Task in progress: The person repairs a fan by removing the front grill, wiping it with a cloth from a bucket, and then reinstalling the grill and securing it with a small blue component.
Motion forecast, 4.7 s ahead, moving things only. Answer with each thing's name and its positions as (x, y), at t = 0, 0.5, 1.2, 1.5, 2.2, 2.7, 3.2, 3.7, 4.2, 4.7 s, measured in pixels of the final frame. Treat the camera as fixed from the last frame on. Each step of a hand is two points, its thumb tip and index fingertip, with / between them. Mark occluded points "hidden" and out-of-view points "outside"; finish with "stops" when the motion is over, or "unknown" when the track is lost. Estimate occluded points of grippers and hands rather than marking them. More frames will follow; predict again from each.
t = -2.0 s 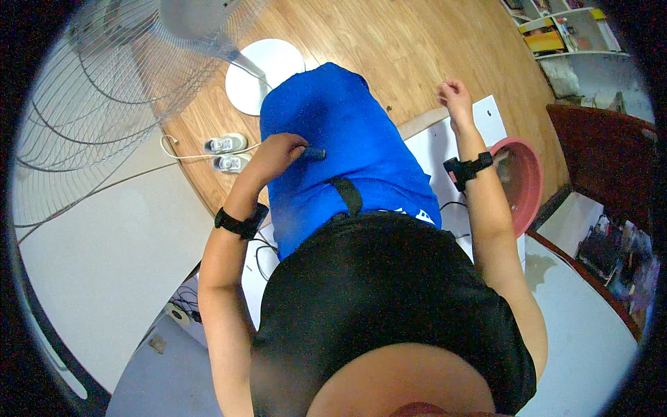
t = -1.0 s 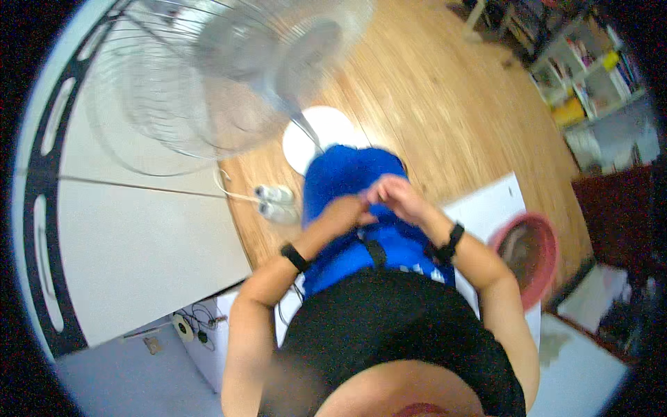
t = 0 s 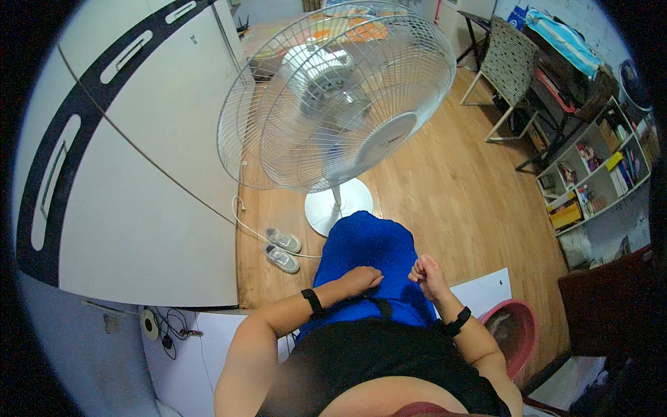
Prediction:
thin wire twist tie: hidden hidden (408, 224) (390, 202) (377, 187) (377, 194) hidden hidden hidden hidden
left hand: (381, 279)/(374, 280) (387, 280)/(391, 263) (405, 228)/(399, 220) (387, 213)/(385, 201) (370, 200)/(376, 195) (372, 196)/(370, 188) (370, 219)/(376, 203) (139, 287)/(136, 276) (172, 285)/(173, 276) (203, 260)/(208, 253)
right hand: (425, 254)/(427, 266) (465, 236)/(462, 252) (407, 210)/(404, 226) (393, 195)/(389, 215) (376, 177)/(378, 205) (384, 199)/(379, 206) (409, 216)/(411, 223) (595, 258)/(591, 262) (527, 283)/(525, 287) (425, 357)/(432, 350)

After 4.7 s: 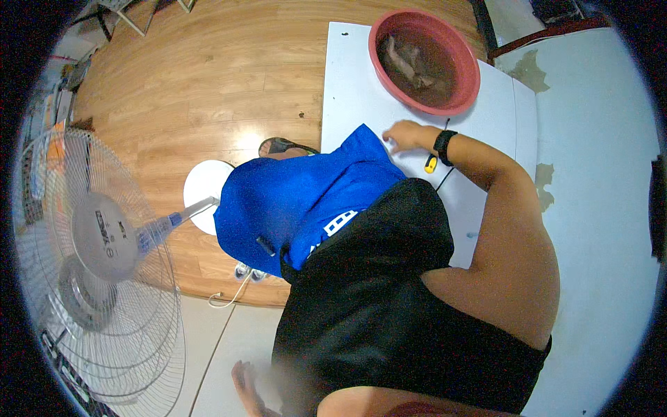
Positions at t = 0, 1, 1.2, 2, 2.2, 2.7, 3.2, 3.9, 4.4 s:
small blue lighter: (266, 246) (267, 253) (267, 254) hidden hidden hidden (332, 310) (338, 309) (338, 309)
left hand: (244, 371)/(240, 362) (269, 251)/(254, 250) (266, 249)/(256, 247) (258, 222)/(253, 221) (281, 195)/(276, 193) (265, 228)/(261, 225) (331, 302)/(330, 307) (282, 316)/(277, 321) (174, 253)/(173, 252)
right hand: (394, 154)/(389, 141) (467, 224)/(470, 220) (469, 227)/(473, 224) (467, 207)/(474, 207) (466, 194)/(473, 194) (433, 158)/(439, 155) (285, 106)/(300, 104) (168, 247)/(185, 236) (157, 254)/(172, 244)

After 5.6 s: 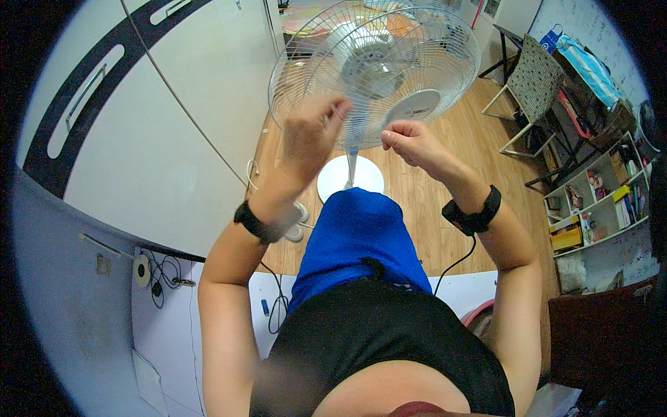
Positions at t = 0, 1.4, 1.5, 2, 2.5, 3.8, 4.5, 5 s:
front wire fan grill: (394, 81) (388, 90) (387, 91) (391, 94) (393, 96) (375, 91) (377, 79) (373, 77)
thin wire twist tie: (381, 133) (317, 63) (318, 66) (317, 62) hidden hidden hidden hidden
left hand: (346, 109)/(344, 102) (317, 75)/(315, 72) (315, 78)/(313, 76) (316, 72)/(314, 70) (296, 105)/(295, 95) (276, 95)/(281, 87) (281, 84)/(276, 78) (284, 78)/(275, 70)
right hand: (382, 132)/(384, 145) (347, 43)/(348, 45) (347, 46)/(348, 49) (343, 48)/(345, 52) (343, 42)/(347, 47) (385, 26)/(387, 17) (389, 9)/(392, 9) (388, 4)/outside

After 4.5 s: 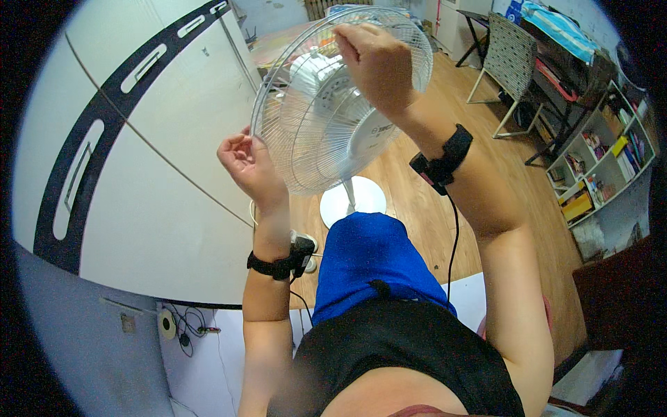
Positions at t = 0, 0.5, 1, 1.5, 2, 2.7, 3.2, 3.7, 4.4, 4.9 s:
front wire fan grill: (347, 109) (342, 108) (345, 104) (349, 104) (348, 106) (344, 106) (337, 115) (327, 123) (316, 130) (320, 134)
left hand: (256, 137)/(250, 132) (257, 131)/(247, 124) (267, 132)/(261, 123) (262, 131)/(259, 122) (266, 126)/(265, 120) (268, 125)/(266, 120) (278, 123)/(272, 118) (287, 125)/(279, 115) (295, 125)/(282, 116) (294, 122)/(279, 113)
right hand: (338, 37)/(342, 36) (338, 30)/(337, 22) (342, 29)/(344, 27) (342, 33)/(344, 31) (346, 26)/(347, 22) (352, 42)/(347, 41) (317, 61)/(310, 76) (278, 79)/(268, 76) (255, 96)/(256, 94) (267, 104)/(268, 104)

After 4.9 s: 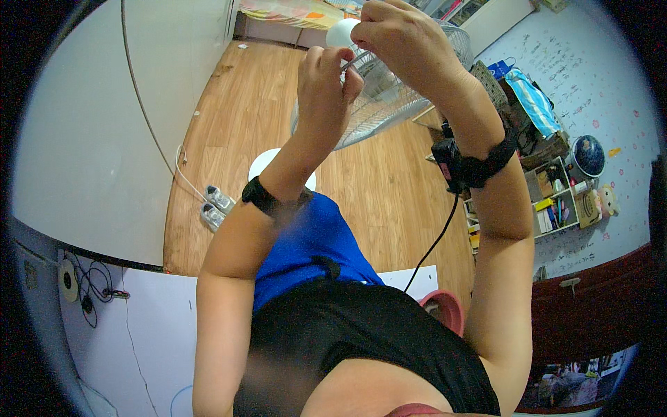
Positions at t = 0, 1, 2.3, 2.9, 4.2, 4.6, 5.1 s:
front wire fan grill: (391, 96) (390, 103) (399, 96) (410, 93) (416, 92) (415, 89) (416, 85)
thin wire twist tie: hidden hidden (376, 60) (381, 53) (397, 51) (402, 50) (404, 51)
left hand: (350, 71)/(348, 54) (351, 63)/(351, 45) (363, 68)/(372, 51) (391, 61)/(383, 47) (384, 61)/(388, 43) (391, 62)/(393, 47) (394, 62)/(398, 48)
right hand: (371, 40)/(371, 41) (378, 50)/(369, 45) (382, 73)/(386, 61) (394, 70)/(388, 56) (412, 64)/(412, 52) stops

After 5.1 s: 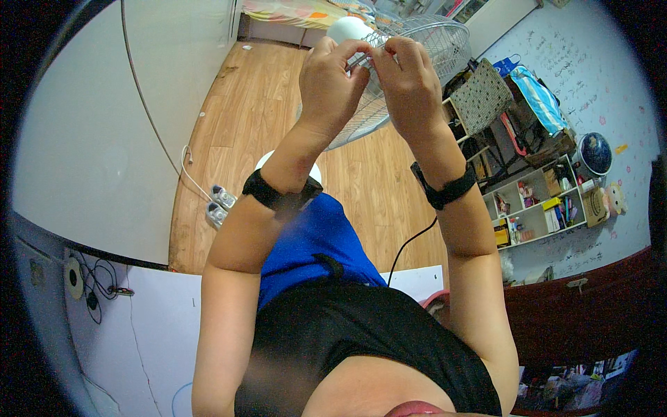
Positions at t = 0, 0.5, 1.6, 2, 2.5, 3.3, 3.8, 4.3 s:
front wire fan grill: (386, 89) (386, 88) (386, 87) (388, 85) (387, 87) (413, 98) stops
thin wire twist tie: (370, 55) (374, 55) (371, 51) hidden hidden (362, 51) (358, 53) (348, 58)
left hand: (363, 67)/(366, 52) (366, 67)/(368, 49) (365, 63)/(368, 45) (365, 63)/(372, 47) (367, 62)/(365, 46) (358, 53)/(353, 53) (355, 52)/(347, 50) (346, 49)/(341, 48)
right hand: (378, 66)/(380, 58) (384, 67)/(382, 56) (377, 61)/(378, 53) (389, 56)/(394, 49) (381, 48)/(387, 45) (369, 63)/(371, 53) (369, 60)/(372, 55) (358, 51)/(361, 50)

